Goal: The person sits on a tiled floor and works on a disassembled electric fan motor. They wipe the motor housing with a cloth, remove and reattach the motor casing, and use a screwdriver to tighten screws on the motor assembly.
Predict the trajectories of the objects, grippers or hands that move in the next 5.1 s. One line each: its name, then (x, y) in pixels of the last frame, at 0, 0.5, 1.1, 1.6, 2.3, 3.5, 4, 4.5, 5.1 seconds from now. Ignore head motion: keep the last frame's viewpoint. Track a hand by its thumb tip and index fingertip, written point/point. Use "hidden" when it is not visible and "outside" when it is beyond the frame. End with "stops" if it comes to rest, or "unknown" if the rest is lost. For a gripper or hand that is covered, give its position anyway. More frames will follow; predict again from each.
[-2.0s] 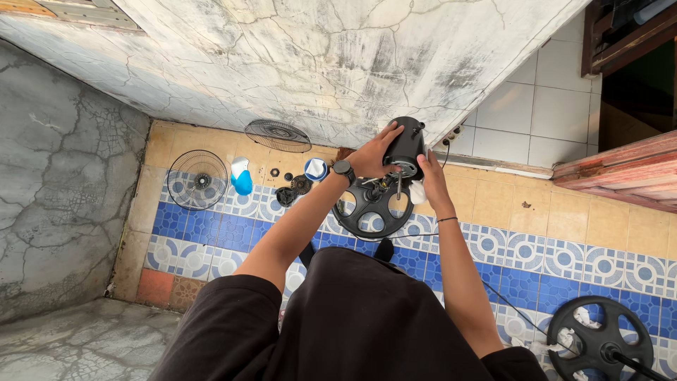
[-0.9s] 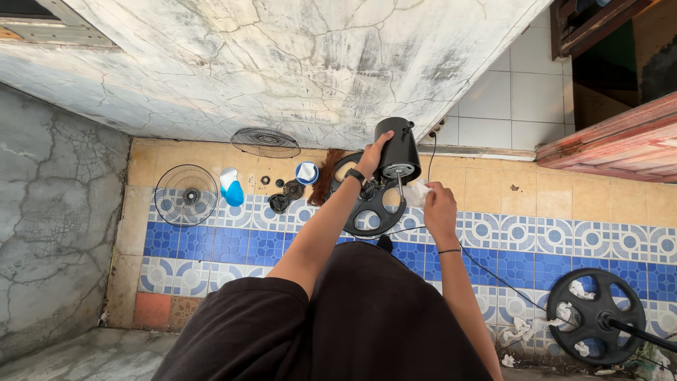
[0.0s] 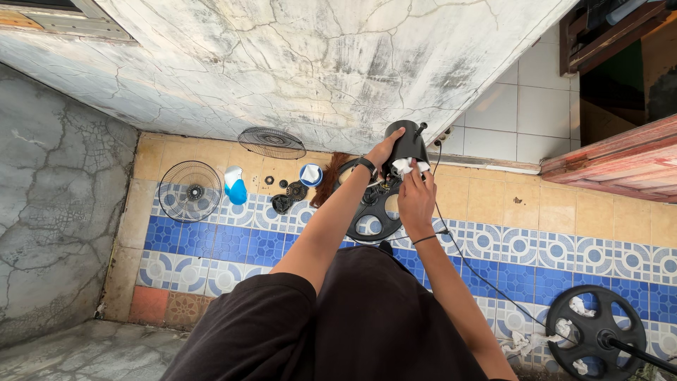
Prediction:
white wiping tissue: (410, 166) (427, 171) (422, 163) (422, 170) (416, 162) (432, 201) (425, 190) stops
left hand: (402, 128)/(402, 147) (401, 125)/(404, 150) (403, 127)/(399, 145) (402, 128)/(393, 148) (399, 128)/(397, 149) (403, 136)/(383, 148) (397, 152)/(380, 151) (403, 141)/(392, 142) (401, 151)/(392, 154)
right hand: (404, 183)/(406, 174) (408, 166)/(410, 157) (404, 172)/(404, 164) (424, 170)/(424, 166) (403, 176)/(401, 165) (447, 193)/(445, 190) (435, 162)/(423, 173) (422, 150)/(416, 158) (425, 154)/(417, 160)

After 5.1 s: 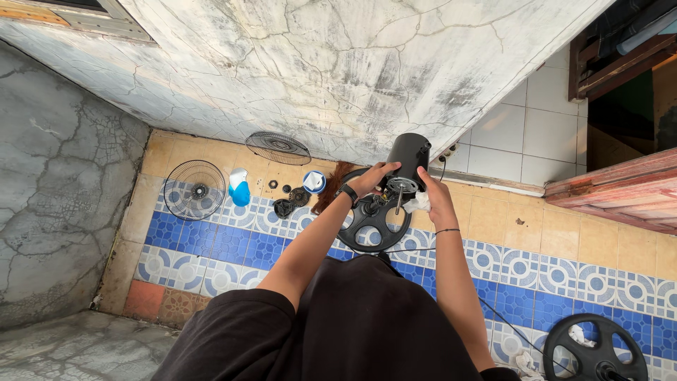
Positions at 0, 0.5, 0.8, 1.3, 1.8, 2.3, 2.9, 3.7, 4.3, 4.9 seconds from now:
black fan motor on stand: (408, 161) (410, 162) (409, 162) (413, 163) (410, 163) (408, 161) (410, 167) (409, 168) (405, 168) (398, 172)
white wiping tissue: (417, 203) (430, 203) (424, 213) (404, 183) (409, 184) (407, 179) (410, 182) (420, 184) (410, 203) (413, 205)
left hand: (398, 164)/(390, 167) (395, 191)/(388, 164) (402, 186)/(397, 137) (431, 160)/(434, 147) (429, 150)/(414, 147) (427, 148)/(411, 145) (427, 151)/(412, 155) (428, 149)/(416, 156) (424, 145)/(412, 156) (401, 144)/(396, 135)
right hand: (421, 169)/(414, 174) (452, 183)/(436, 184) (438, 209)/(449, 202) (404, 189)/(403, 179) (410, 191)/(413, 187) (390, 183)/(393, 176) (397, 185)/(399, 180) (410, 188)/(411, 182) (414, 200)/(412, 199) (420, 201)/(422, 197)

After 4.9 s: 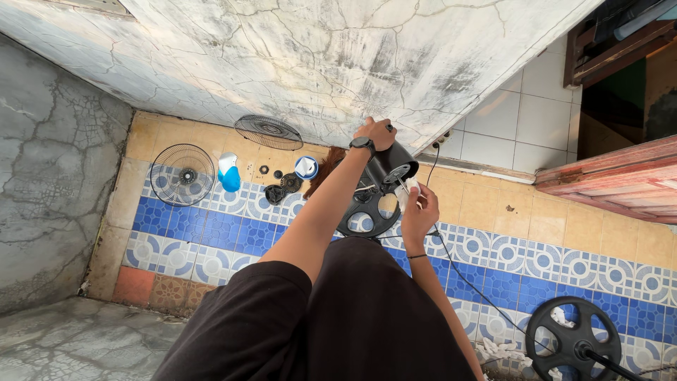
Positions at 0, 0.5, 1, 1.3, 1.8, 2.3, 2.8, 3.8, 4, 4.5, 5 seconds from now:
black fan motor on stand: (390, 160) (377, 168) (379, 162) (377, 152) (379, 148) (383, 148) (383, 153) (399, 151) (401, 147) (400, 144) (412, 148)
white wiping tissue: (406, 194) (413, 192) (395, 194) (388, 180) (384, 172) (393, 186) (384, 195) (429, 183) (416, 173) (409, 175) (409, 183)
left hand: (394, 131)/(389, 122) (373, 151)/(347, 130) (382, 194)/(390, 148) (395, 155)/(394, 148) (399, 141)/(392, 143) (401, 164)/(398, 151) (403, 168)/(398, 160) (386, 189)/(389, 193) (394, 191)/(402, 190) (403, 192)/(408, 194) (394, 185)/(402, 189)
right hand: (414, 189)/(416, 185) (417, 191)/(423, 184) (398, 197)/(404, 189) (394, 179)/(399, 173) (380, 177)/(381, 171) (400, 180)/(404, 176) (390, 182)/(396, 183) (432, 189)/(446, 187) (408, 182)/(418, 175) (412, 183)/(416, 166) (410, 190)/(411, 177)

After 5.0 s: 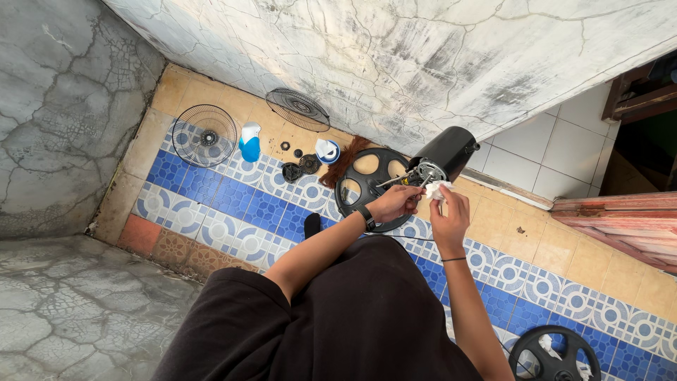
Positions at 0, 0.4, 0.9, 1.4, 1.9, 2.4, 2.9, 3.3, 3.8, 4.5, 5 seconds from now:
white wiping tissue: (437, 190) (423, 163) (424, 158) (426, 163) (439, 205) (430, 179) (438, 194) (444, 204) hidden hidden hidden
left hand: (418, 189)/(425, 194) (421, 190)/(426, 200) (423, 199)/(421, 207) (416, 188)/(422, 198) (417, 188)/(427, 194) (417, 191)/(420, 201) (420, 194)/(417, 208) (418, 194)/(417, 207) (424, 170)/(417, 151) (432, 155)/(414, 159) (432, 158)/(413, 158)
right hand: (436, 197)/(441, 186) (429, 173)/(428, 162) (420, 169)/(421, 169) (431, 177)/(432, 168) (439, 213)/(440, 207) (432, 189)/(430, 179) (437, 199)/(437, 192) (432, 195)/(439, 195) (455, 184)/(466, 188) (452, 175)/(462, 169) (452, 177)/(460, 173)

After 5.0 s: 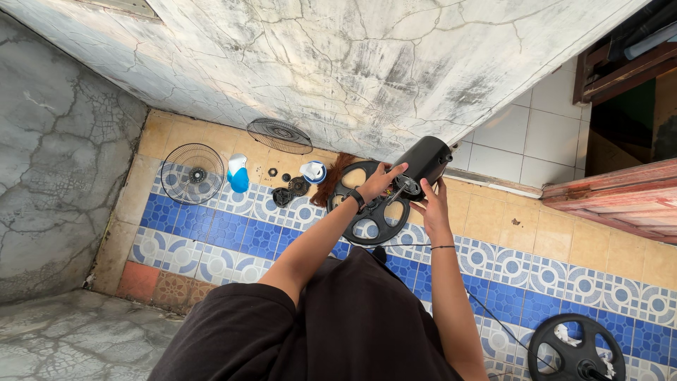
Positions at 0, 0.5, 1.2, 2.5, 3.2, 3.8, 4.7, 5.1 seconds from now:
black fan motor on stand: (423, 165) (411, 160) (409, 158) (383, 179) (384, 175) (385, 170) (396, 176) (396, 176)
left hand: (404, 165)/(389, 167) (395, 174)/(389, 180) (388, 196)/(387, 182) (360, 190)/(346, 168) (380, 164)/(354, 157) (390, 160)/(360, 148) (330, 214)/(317, 198) (273, 266)/(265, 249)
right hand: (425, 181)/(435, 176) (428, 175)/(435, 173) (402, 193)/(393, 203) (426, 199)/(428, 206) (420, 201)/(424, 209) (414, 209)/(418, 219) (421, 220)/(412, 221) (361, 232)/(359, 246)

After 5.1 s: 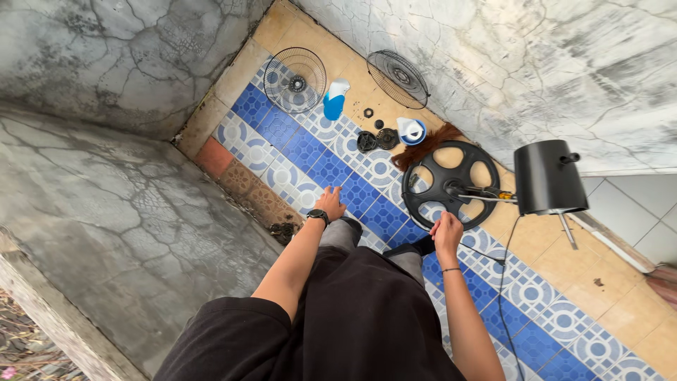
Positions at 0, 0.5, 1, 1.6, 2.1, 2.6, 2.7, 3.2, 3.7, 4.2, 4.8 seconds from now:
black fan motor on stand: (549, 178) (549, 178) (549, 178) (549, 178) (549, 178) (549, 178) (549, 178) (473, 176) (465, 170) stops
round black vented motor cover: (387, 139) (387, 139) (387, 139) (367, 142) (380, 136) (457, 194) (476, 212) (499, 236) (492, 217) (487, 200) (484, 196)
left hand: (342, 205)/(340, 186) (311, 189)/(317, 172) (333, 177)/(338, 164) (337, 168)/(343, 156) (364, 151)/(363, 128) (431, 209)/(436, 173) (441, 211)/(447, 177) (459, 158)/(441, 155) (455, 145)/(442, 146) (460, 147)/(438, 148) (458, 145)/(435, 148)
right hand: (445, 212)/(437, 223) (381, 186)/(390, 174) (362, 183)/(365, 170) (370, 155)/(373, 149) (389, 144)/(385, 144) (466, 202)/(459, 197) (483, 214)/(472, 211) (479, 235)/(494, 235) (472, 215)/(483, 211) (470, 199)/(482, 194) (470, 196)/(480, 194)

